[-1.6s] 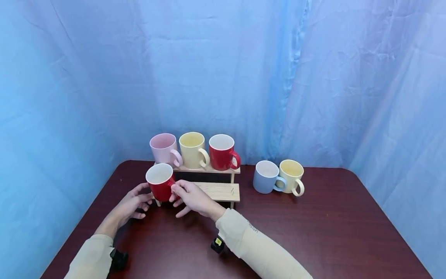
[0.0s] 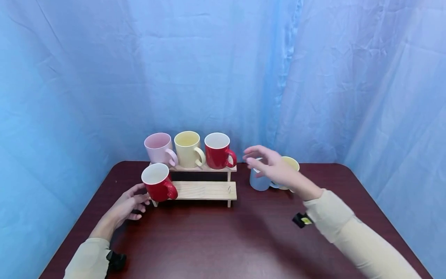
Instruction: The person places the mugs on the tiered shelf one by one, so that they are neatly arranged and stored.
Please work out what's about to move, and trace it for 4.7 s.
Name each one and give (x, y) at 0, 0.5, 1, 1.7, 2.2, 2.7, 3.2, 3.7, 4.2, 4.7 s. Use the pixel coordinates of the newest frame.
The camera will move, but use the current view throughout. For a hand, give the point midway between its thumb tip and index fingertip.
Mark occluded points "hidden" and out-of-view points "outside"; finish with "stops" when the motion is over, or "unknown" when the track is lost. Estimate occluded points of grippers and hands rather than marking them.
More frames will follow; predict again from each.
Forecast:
pale yellow mug: (290, 167) (290, 167) (290, 167) (286, 173) (287, 172) (287, 172) (291, 169) (297, 155) (266, 160) (227, 171)
right hand: (248, 158) (298, 167) (298, 183) (292, 180) (292, 180) (294, 181) (302, 180) (313, 171) (289, 175) (251, 181)

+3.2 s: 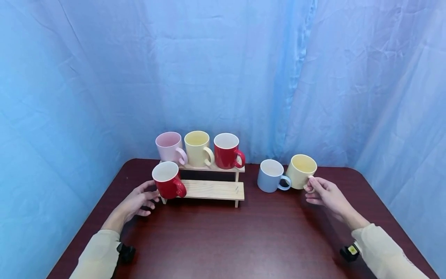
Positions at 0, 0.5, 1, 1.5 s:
pale yellow mug: (301, 171) (308, 157) (277, 162) (238, 171)
right hand: (311, 182) (323, 174) (298, 177) (260, 182)

